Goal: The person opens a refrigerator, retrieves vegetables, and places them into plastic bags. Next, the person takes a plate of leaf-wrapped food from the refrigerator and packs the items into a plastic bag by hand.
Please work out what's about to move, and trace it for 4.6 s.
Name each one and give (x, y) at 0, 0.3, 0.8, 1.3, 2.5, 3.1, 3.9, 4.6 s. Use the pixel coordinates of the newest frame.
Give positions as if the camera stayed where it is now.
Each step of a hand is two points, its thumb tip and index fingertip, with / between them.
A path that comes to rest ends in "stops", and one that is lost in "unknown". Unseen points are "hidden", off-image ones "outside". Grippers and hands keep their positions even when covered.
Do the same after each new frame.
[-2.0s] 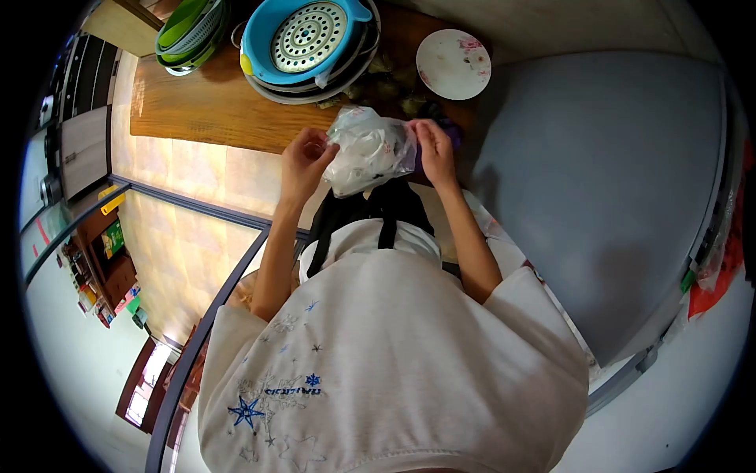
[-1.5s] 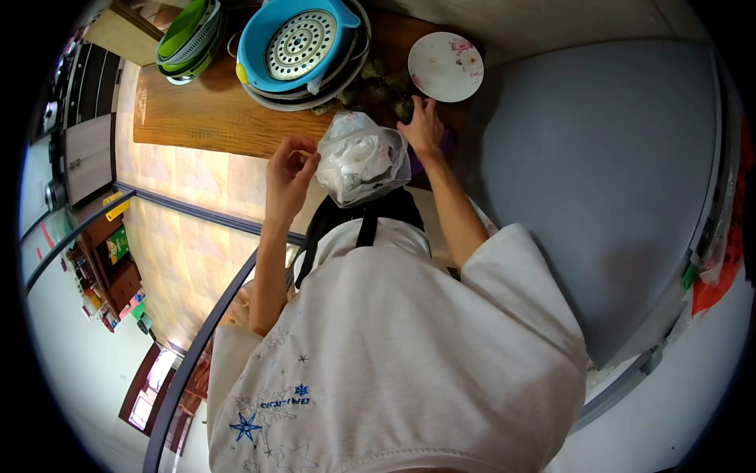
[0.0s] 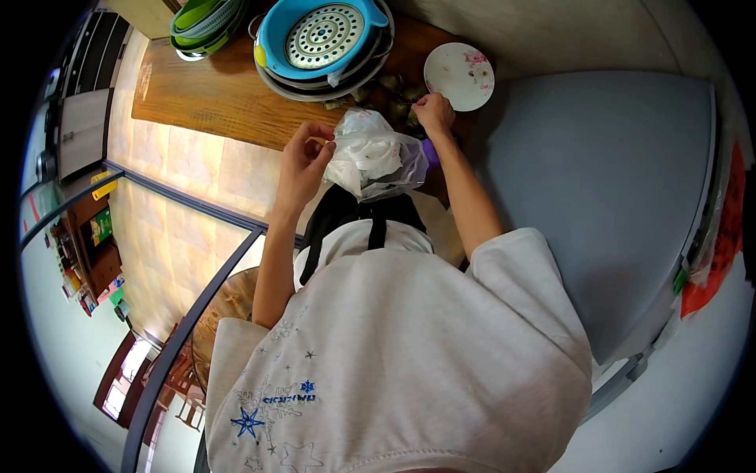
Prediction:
clear plastic bag: (372, 156) (370, 156) (364, 160) (348, 159) (337, 157) (327, 170) (340, 163) (369, 162)
bunch of leaf-wrapped dumplings: (403, 101) (404, 103) (439, 116) (394, 172) (321, 166) (334, 158) (337, 166) (364, 168)
left hand: (334, 145)/(331, 136) (331, 145)/(327, 136) (333, 149)/(323, 142) (341, 173)/(335, 181) (312, 174)/(314, 188) (287, 165)/(290, 183) (289, 174)/(292, 189) (330, 146)/(335, 146)
right hand: (412, 106)/(419, 105) (412, 108)/(420, 108) (458, 121)/(466, 123) (452, 188)/(457, 184) (340, 176)/(343, 175) (387, 135)/(394, 124) (400, 152)/(405, 159) (438, 159)/(442, 167)

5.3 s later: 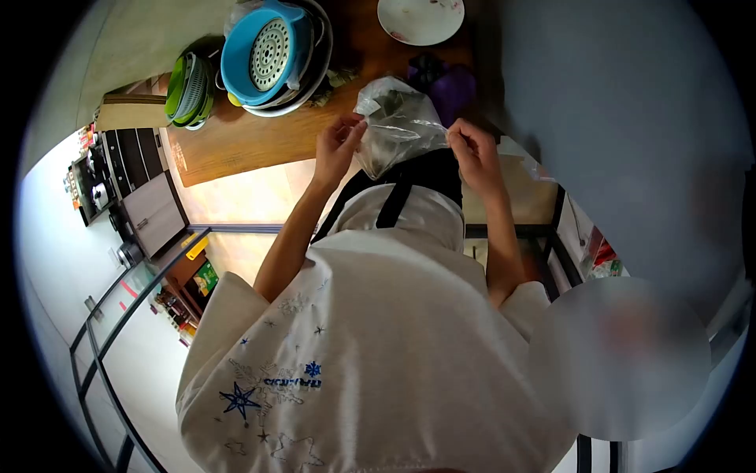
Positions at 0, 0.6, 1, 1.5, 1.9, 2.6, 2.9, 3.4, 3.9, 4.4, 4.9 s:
clear plastic bag: (398, 124) (387, 127) (386, 126) (375, 126) (372, 129) (365, 129) (367, 129) (378, 124) stops
bunch of leaf-wrapped dumplings: (393, 116) (386, 120) (386, 115) (377, 116) (378, 120) (368, 126) (370, 123) (381, 116) stops
single leaf-wrapped dumpling: (320, 96) (320, 96) (320, 96) (317, 109) (308, 145) hidden hidden hidden hidden hidden hidden
single leaf-wrapped dumpling: (340, 78) (340, 78) (340, 78) (340, 78) (340, 78) (340, 78) (340, 78) (340, 78) (347, 77) (344, 90) (320, 132)
left hand: (362, 124)/(363, 121) (315, 112)/(310, 116) (313, 105)/(310, 108) (311, 112)/(308, 114) (297, 159)/(292, 158) (321, 116)/(324, 123) (325, 94)/(324, 97) (328, 73)/(322, 76) (330, 74)/(328, 79) (327, 91)/(326, 97) (301, 145)/(296, 146)
right hand: (450, 134)/(452, 146) (445, 136)/(447, 147) (442, 134)/(446, 144) (424, 133)/(431, 143) (417, 134)/(424, 142) (415, 139)/(422, 144) (419, 137)/(427, 144) (432, 138)/(437, 147) (430, 137)/(437, 146) (426, 137)/(434, 144) (417, 136)/(426, 142)

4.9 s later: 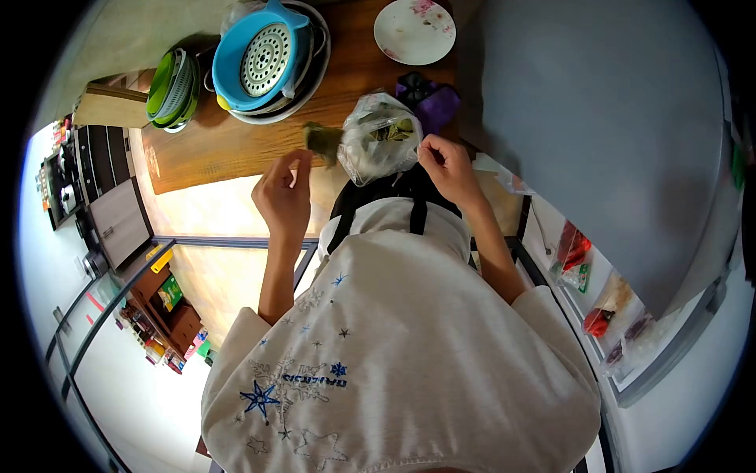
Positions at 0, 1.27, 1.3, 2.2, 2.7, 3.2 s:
clear plastic bag: (380, 138) (364, 150) (362, 150) (353, 134) (333, 139) (296, 144)
bunch of leaf-wrapped dumplings: (390, 130) (363, 150) (359, 149) (353, 130) (332, 135) (296, 145)
left hand: (310, 153)/(305, 153) (308, 126)/(313, 153) (307, 125)/(312, 152) (324, 147)/(316, 151) (339, 179)/(347, 166) (261, 199)/(263, 184)
right hand: (419, 151)/(427, 157) (425, 130)/(435, 141) (425, 130)/(435, 141) (399, 130)/(412, 142) (361, 134)/(377, 104) (349, 91)/(370, 99)

